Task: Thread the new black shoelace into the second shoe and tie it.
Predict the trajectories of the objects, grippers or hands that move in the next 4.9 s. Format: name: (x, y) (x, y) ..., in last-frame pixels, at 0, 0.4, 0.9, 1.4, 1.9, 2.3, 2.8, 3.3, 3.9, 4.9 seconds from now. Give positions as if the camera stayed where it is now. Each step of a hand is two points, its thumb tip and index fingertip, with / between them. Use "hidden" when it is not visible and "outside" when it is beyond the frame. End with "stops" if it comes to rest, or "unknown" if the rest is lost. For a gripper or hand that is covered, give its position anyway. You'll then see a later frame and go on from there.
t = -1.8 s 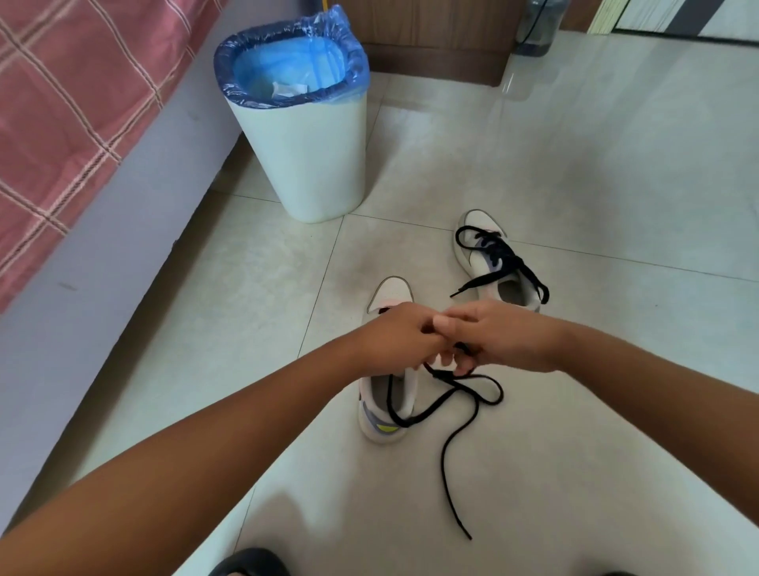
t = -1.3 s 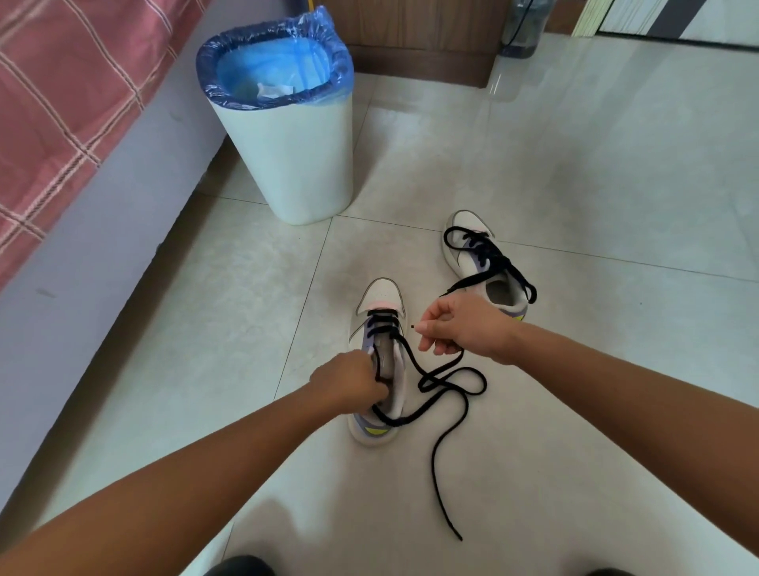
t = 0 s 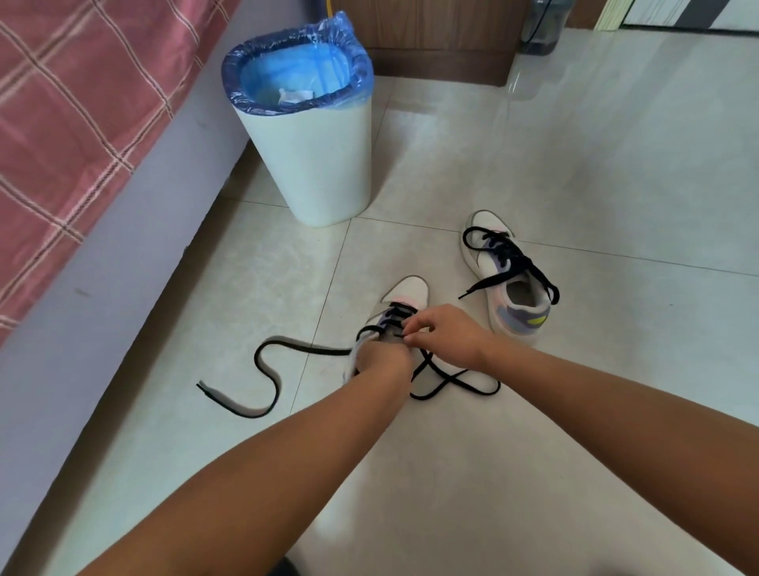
white sneaker with purple panels: (393, 323) (398, 326) (428, 184) outside hidden hidden hidden hidden outside (495, 78)
black shoelace: (394, 321) (403, 320) (431, 170) hidden hidden hidden hidden hidden (476, 56) (471, 96)
left hand: (397, 343)/(395, 335) (400, 321)/(398, 328) (407, 173)/(424, 176) outside unknown
right hand: (406, 336)/(402, 334) (411, 329)/(408, 330) (449, 163)/(442, 172) unknown

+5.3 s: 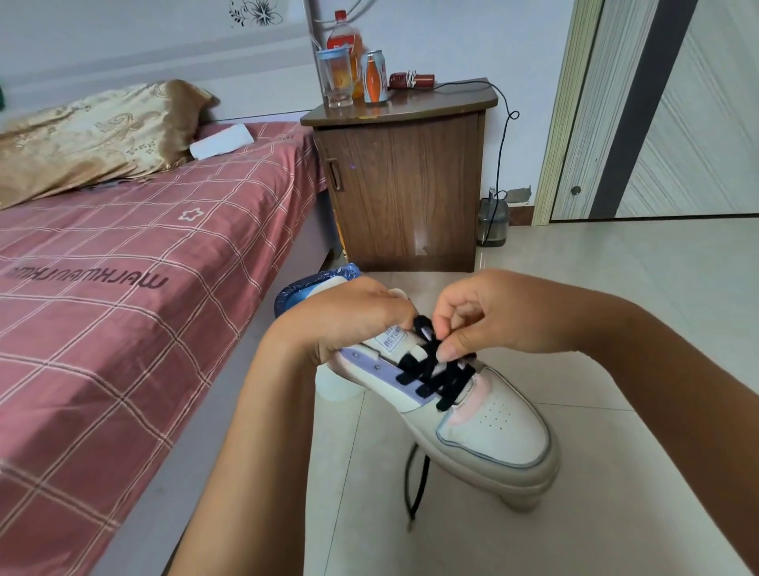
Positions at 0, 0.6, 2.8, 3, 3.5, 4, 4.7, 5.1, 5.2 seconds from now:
white sneaker with purple panels: (439, 392) (426, 340) (303, 497) (361, 469) (403, 449) (410, 450) (412, 394) (400, 377) (398, 377)
black shoelace: (434, 368) (440, 331) (389, 449) (379, 436) (392, 426) (405, 434) (414, 382) (407, 360) (408, 349)
left hand: (410, 321)/(398, 332) (410, 301)/(414, 311) (336, 414)/(320, 428) (349, 404)/(347, 424) (376, 379)/(371, 393) (382, 371)/(376, 388) (374, 347)/(378, 352) (369, 344)/(380, 341) (365, 342)/(379, 339)
right hand: (433, 361)/(438, 345) (416, 288)/(463, 319) (577, 307)/(572, 309) (477, 352)/(467, 350) (386, 404)/(389, 399) (392, 415)/(397, 407) (396, 357)/(392, 352) (391, 359)/(387, 336) (388, 375)/(381, 334)

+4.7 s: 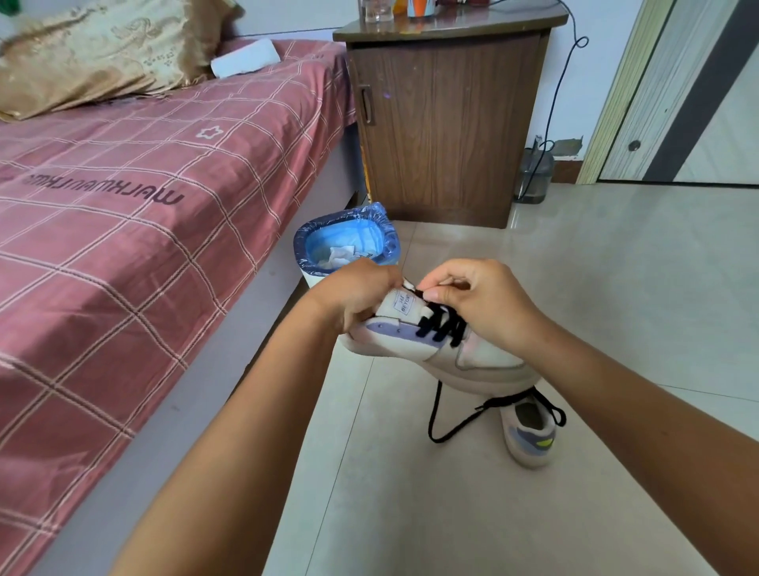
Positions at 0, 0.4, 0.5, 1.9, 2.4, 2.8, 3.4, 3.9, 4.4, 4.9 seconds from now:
white sneaker with purple panels: (436, 338) (425, 319) (423, 318) (399, 297) (402, 248) (405, 224) (420, 210) (422, 206) (436, 203) (420, 197)
black shoelace: (441, 323) (436, 300) (439, 288) (420, 375) (404, 248) (404, 244) (416, 226) (418, 222) (436, 217) (433, 207)
left hand: (399, 285)/(403, 291) (394, 281)/(407, 279) (390, 279)/(405, 276) (372, 268)/(388, 265) (367, 256)/(369, 250) (370, 252)/(374, 236) (386, 247)/(384, 227) (383, 249)/(387, 226) (393, 246)/(400, 227) (388, 231)/(386, 210)
right hand: (424, 296)/(420, 288) (419, 298)/(416, 272) (413, 313)/(410, 269) (422, 269)/(413, 270) (453, 299)/(445, 303) (482, 381)/(470, 367) (429, 273)/(431, 274) (442, 303)/(455, 304) (436, 248)/(429, 268) (452, 256)/(449, 266)

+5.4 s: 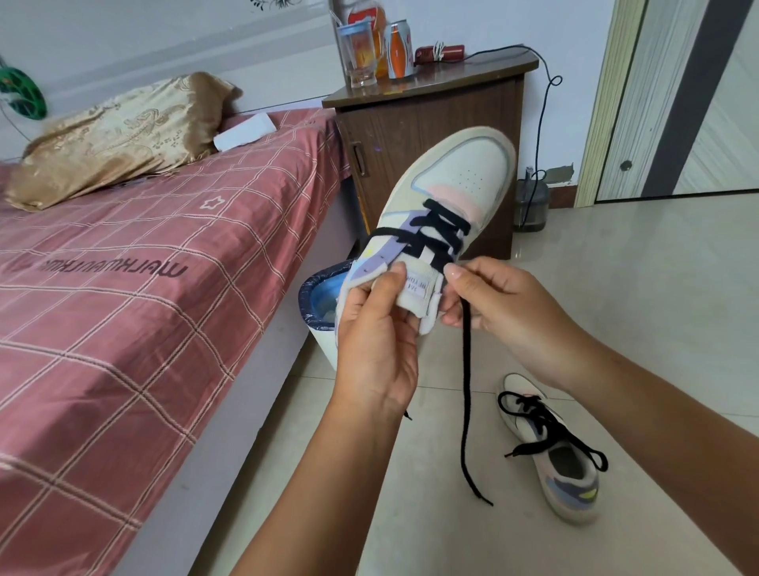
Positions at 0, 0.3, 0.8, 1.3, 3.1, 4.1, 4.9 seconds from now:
white sneaker with purple panels: (427, 232) (429, 218) (435, 209) (433, 223) (425, 528) (409, 561) (409, 561)
black shoelace: (439, 241) (440, 228) (448, 226) (445, 239) (439, 494) (462, 480) (467, 490)
left hand: (395, 267)/(403, 257) (398, 255)/(413, 248) (408, 261)/(431, 246) (411, 265)/(417, 247) (416, 496)/(423, 496) (419, 496)/(411, 510) (419, 487)/(413, 511)
right hand: (444, 272)/(438, 297) (453, 261)/(451, 292) (467, 268)/(460, 295) (456, 290)/(457, 311) (588, 486)/(553, 452) (656, 457)/(667, 471) outside

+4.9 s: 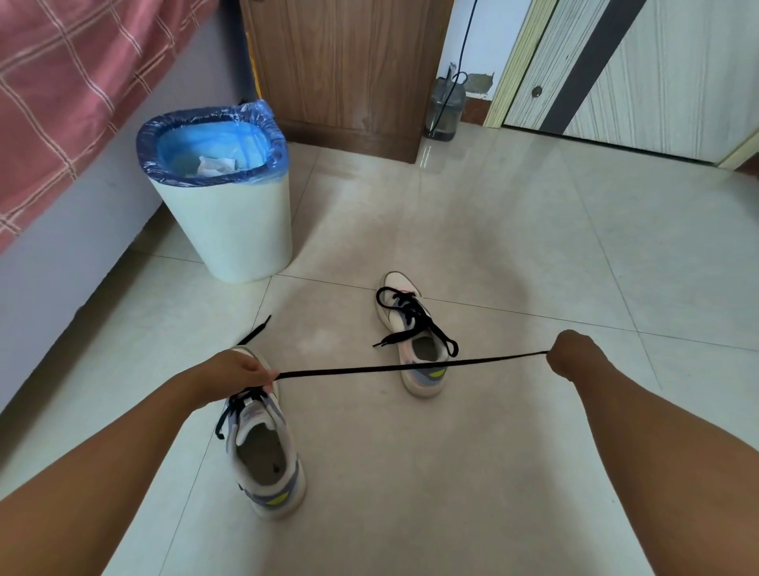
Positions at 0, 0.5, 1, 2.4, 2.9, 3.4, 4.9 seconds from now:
white sneaker with purple panels: (263, 433) (263, 433) (263, 433) (263, 433) (283, 414) (292, 413) (299, 419)
black shoelace: (332, 372) (303, 374) (271, 389) (262, 390) (277, 384) (293, 391) (298, 381)
left hand: (281, 369)/(272, 391) (278, 369)/(272, 388) (252, 369)/(249, 373) (264, 408)/(268, 413) (241, 443)/(242, 450) (163, 515)/(167, 507) (297, 396)/(294, 400)
right hand: (567, 357)/(563, 362) (461, 342)/(460, 343) (286, 396)/(292, 385) (271, 406)/(278, 396) (304, 420)/(322, 409) (306, 405)/(317, 402) (309, 388)/(319, 390)

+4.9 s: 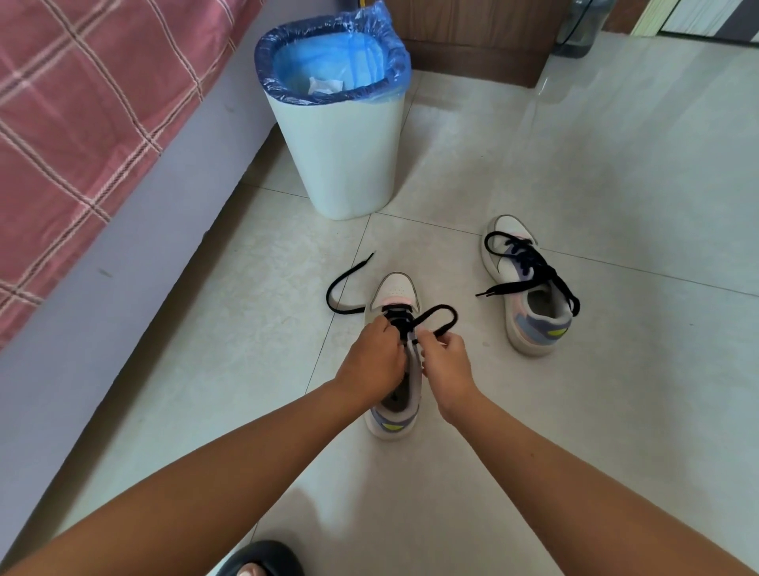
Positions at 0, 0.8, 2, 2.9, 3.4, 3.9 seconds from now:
white sneaker with purple panels: (403, 359) (390, 361) (391, 358) (397, 354) (403, 354) (417, 345)
left hand: (402, 335)/(398, 339) (358, 379)/(352, 389) (370, 367)/(362, 387) (271, 496)/(275, 478) (389, 323)/(384, 318) (373, 321)/(367, 326)
right hand: (415, 330)/(422, 333) (416, 333)/(424, 329) (404, 363)/(426, 348) (423, 355)/(429, 339) (425, 351)/(422, 329) (443, 339)/(431, 324)

